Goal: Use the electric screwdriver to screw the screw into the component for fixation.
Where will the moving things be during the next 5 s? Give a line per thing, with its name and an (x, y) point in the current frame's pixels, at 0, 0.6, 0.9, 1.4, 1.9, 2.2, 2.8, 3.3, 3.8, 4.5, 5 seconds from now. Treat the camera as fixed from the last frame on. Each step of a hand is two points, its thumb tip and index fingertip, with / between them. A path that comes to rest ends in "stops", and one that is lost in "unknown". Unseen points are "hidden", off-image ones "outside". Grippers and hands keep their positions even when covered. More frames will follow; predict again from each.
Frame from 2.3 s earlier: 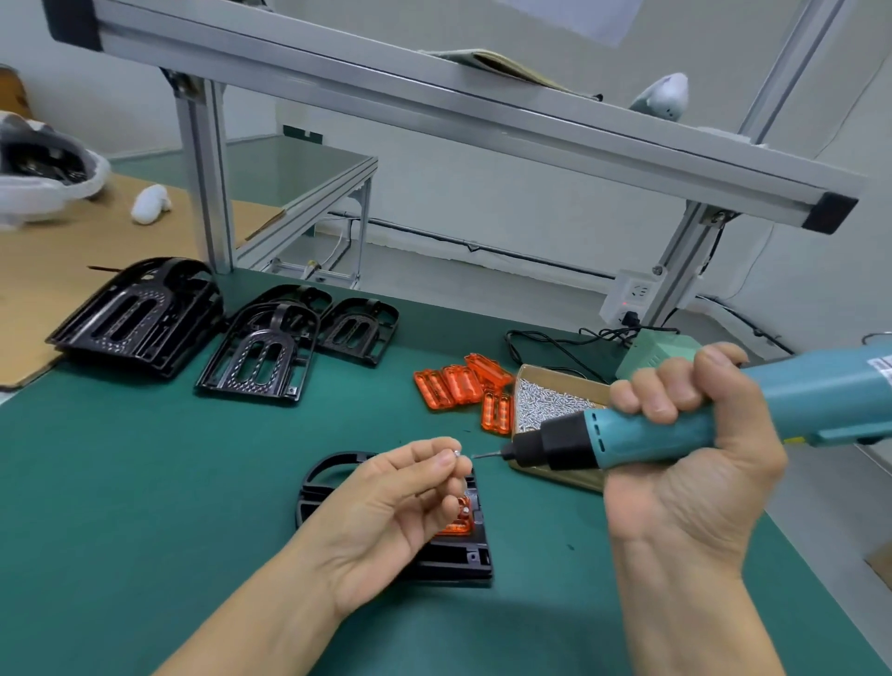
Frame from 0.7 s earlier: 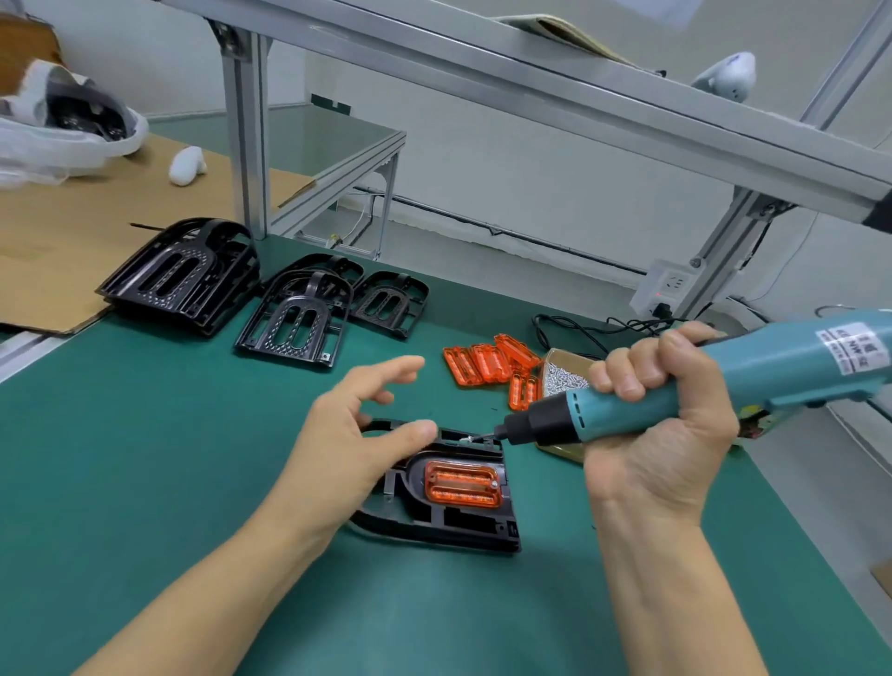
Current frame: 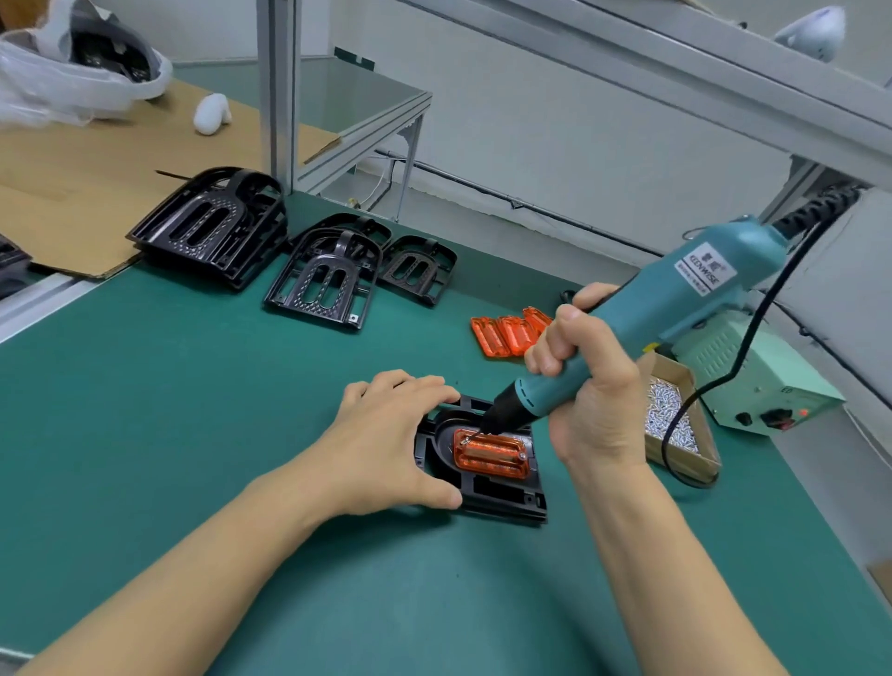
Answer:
teal electric screwdriver: (634, 321) (526, 265) (505, 264) (554, 287) (587, 301) (558, 278) outside (795, 516) (782, 536) (777, 552) (773, 549)
left hand: (463, 498)/(468, 383) (462, 498)/(458, 370) (462, 497)/(453, 369) (463, 498)/(454, 369) (462, 502)/(453, 375) (464, 509)/(458, 377) (460, 508)/(460, 378) (461, 517)/(462, 382) (461, 516)/(460, 380) stops
right hand: (551, 314)/(579, 308) (460, 302)/(468, 284) (444, 313)/(452, 287) (476, 323)/(495, 309) (511, 306)/(537, 297) (489, 299)/(508, 294) (843, 281)/(861, 310) (742, 452)/(782, 479) (737, 472)/(787, 496) (723, 480)/(771, 509) (724, 476)/(776, 503)

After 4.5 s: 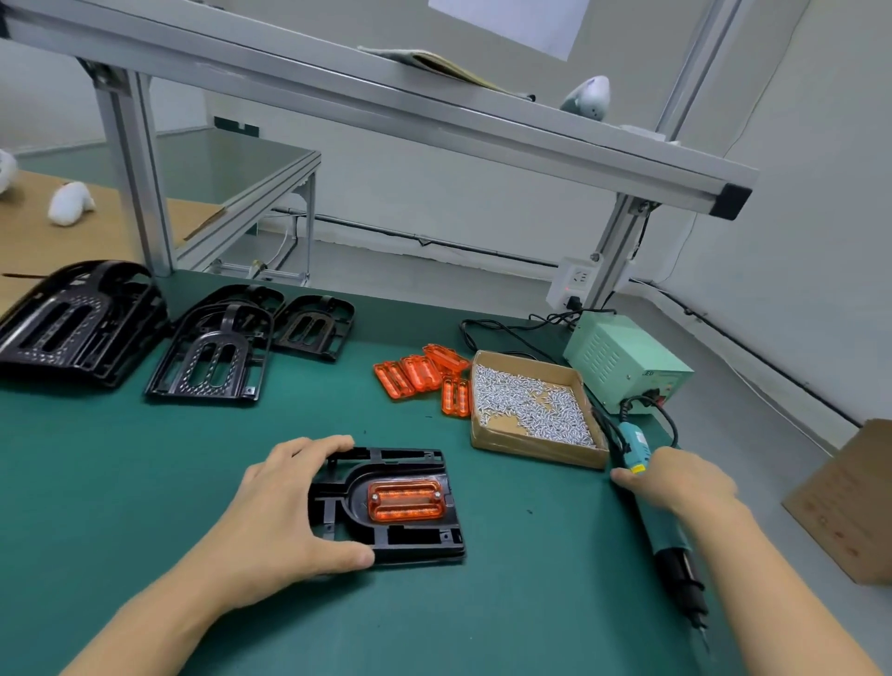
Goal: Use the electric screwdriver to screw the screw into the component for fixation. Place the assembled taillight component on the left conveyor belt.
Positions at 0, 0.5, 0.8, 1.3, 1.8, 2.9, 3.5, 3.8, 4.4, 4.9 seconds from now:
teal electric screwdriver: (661, 516) (656, 514) (652, 509) (643, 497) stops
black bracket with fitted orange reflector: (376, 505) (376, 505) (376, 505) (366, 502) (329, 407) outside outside outside outside hidden
left hand: (372, 564)/(358, 431) (370, 565)/(355, 426) (370, 575)/(358, 426) (368, 565)/(351, 418) (339, 447)/(299, 388) outside outside unknown
right hand: (615, 464)/(655, 479) (613, 460)/(657, 473) (494, 451)/(531, 375) (378, 580)/(363, 419) (294, 479)/(374, 349) (20, 415)/(23, 354) outside outside outside outside

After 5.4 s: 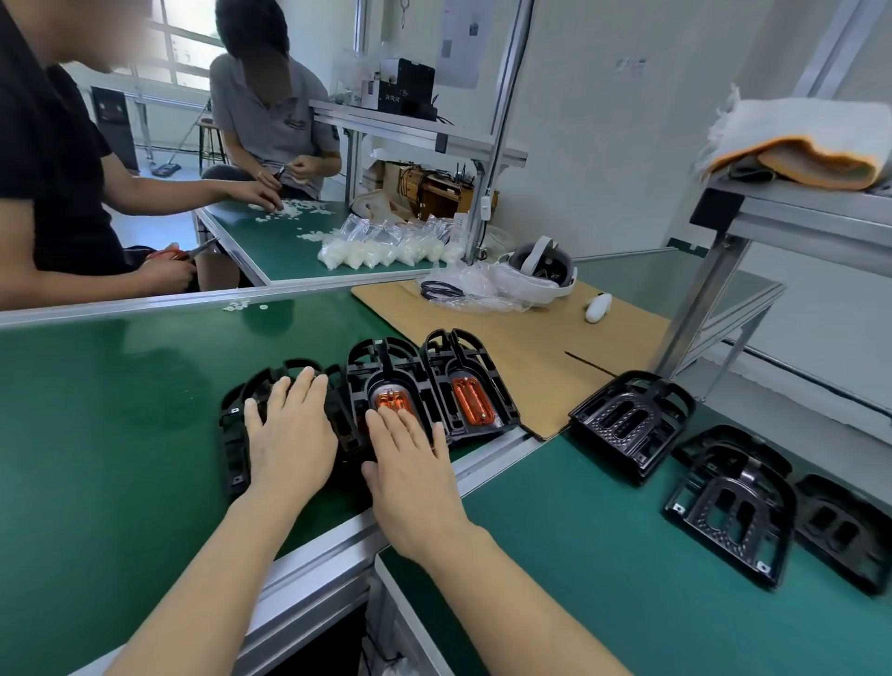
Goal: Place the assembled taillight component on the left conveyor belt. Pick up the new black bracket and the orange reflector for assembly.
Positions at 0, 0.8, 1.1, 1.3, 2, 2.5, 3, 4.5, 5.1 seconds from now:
black plastic bracket: (732, 512) (732, 512) (732, 512) (732, 512) (786, 527) outside outside outside outside
left hand: (313, 408)/(316, 363) (518, 424)/(511, 382) (658, 500)/(658, 451) (724, 531)/(705, 482) (752, 533)/(724, 483) outside outside outside outside
right hand: (367, 451)/(369, 397) (668, 497)/(684, 453) (740, 535)/(761, 489) (756, 548)/(782, 505) (839, 580)/(848, 550) outside outside outside outside

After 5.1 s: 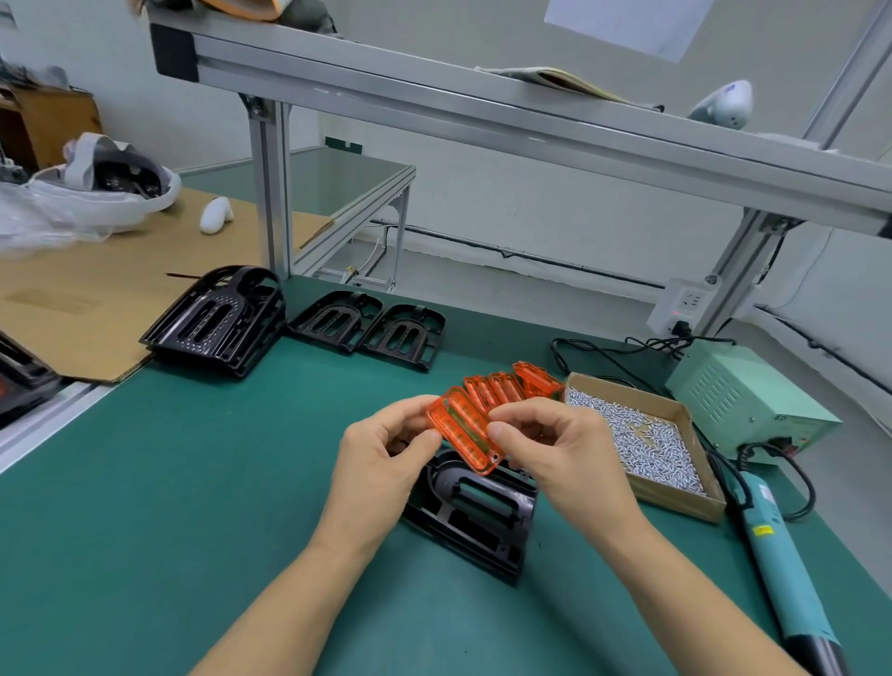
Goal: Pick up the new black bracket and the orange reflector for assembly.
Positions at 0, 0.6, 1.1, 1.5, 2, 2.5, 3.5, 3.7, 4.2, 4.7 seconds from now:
teal electric screwdriver: (783, 571) (783, 571) (783, 571) (783, 571) (783, 571) (783, 571) (783, 571) (783, 571) (783, 571) (800, 586)
orange reflector: (466, 431) (465, 442) (482, 464) (495, 489) (488, 503) (488, 503) (484, 511) (484, 512) (480, 512) (488, 521)
left hand: (439, 433)/(459, 404) (450, 420)/(459, 399) (496, 433)/(502, 420) (427, 443)/(444, 429) (442, 456)/(467, 442) (471, 480)/(489, 481) (496, 507)/(495, 471) (499, 506)/(502, 474) (504, 493)/(501, 470) (599, 425)/(607, 435)
right hand: (487, 427)/(484, 423) (479, 450)/(483, 429) (497, 452)/(490, 423) (510, 480)/(518, 485) (501, 489)/(508, 483) (511, 516)/(509, 473) (518, 532)/(516, 499) (513, 534)/(502, 477) (719, 510)/(745, 477) (734, 536)/(781, 504)

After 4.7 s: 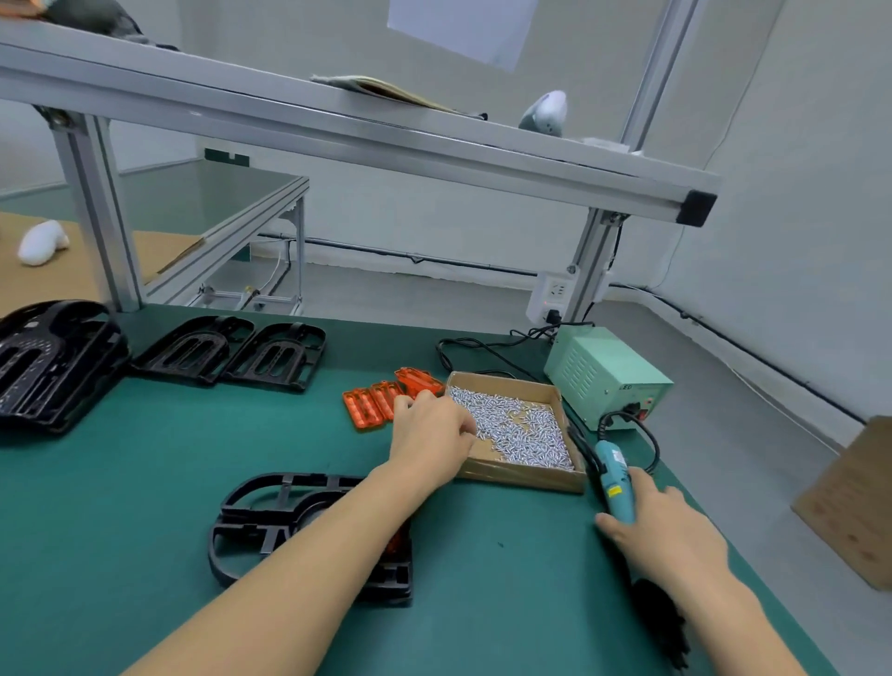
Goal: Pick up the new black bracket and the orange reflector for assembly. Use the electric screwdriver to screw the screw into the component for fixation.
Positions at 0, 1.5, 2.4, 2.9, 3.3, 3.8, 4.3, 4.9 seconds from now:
teal electric screwdriver: (634, 537) (620, 412) (526, 390) (501, 381) (492, 376) (490, 376) (488, 376) (489, 390)
left hand: (470, 420)/(480, 428) (478, 408)/(486, 421) (346, 442)/(357, 437) (345, 453)/(352, 439) (352, 460)/(358, 448) stops
right hand: (594, 501)/(631, 463) (574, 402)/(583, 381) (498, 367)/(522, 359) (506, 337)/(518, 342) (503, 332)/(519, 335) (497, 332)/(515, 333) (490, 334)/(509, 332) (483, 346)/(504, 345)

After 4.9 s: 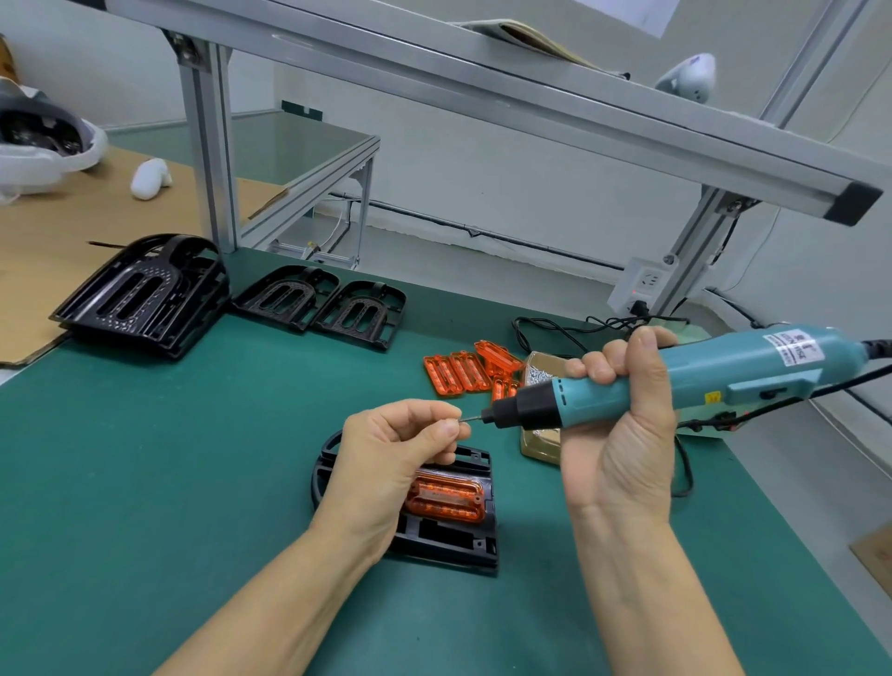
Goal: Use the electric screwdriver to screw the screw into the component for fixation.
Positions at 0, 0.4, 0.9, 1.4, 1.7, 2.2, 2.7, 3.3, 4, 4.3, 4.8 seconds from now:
teal electric screwdriver: (676, 379) (680, 391) (641, 386) (611, 373) (550, 352) (576, 359) (579, 369) (645, 316) (826, 414) (822, 422) (802, 423)
small silver screw: (459, 421) (469, 432) (489, 494) (480, 500) (478, 499) (479, 500) (478, 502) hidden hidden hidden hidden
left hand: (458, 430)/(465, 416) (468, 443)/(473, 410) (480, 567)/(493, 507) (475, 551)/(496, 503) (474, 549)/(494, 502) (473, 552)/(487, 496) (476, 552)/(487, 496) (474, 554)/(485, 498) (524, 468)/(507, 466) (574, 400)/(578, 407) (556, 412)/(561, 421)
right hand: (627, 330)/(649, 331) (636, 340)/(656, 345) (580, 359)/(601, 354) (544, 361)/(563, 348) (484, 366)/(493, 339) (505, 370)/(527, 347) (497, 397)/(519, 366) (558, 318)/(576, 301) (762, 356)/(782, 375) (761, 368)/(783, 385) (742, 371)/(763, 389)

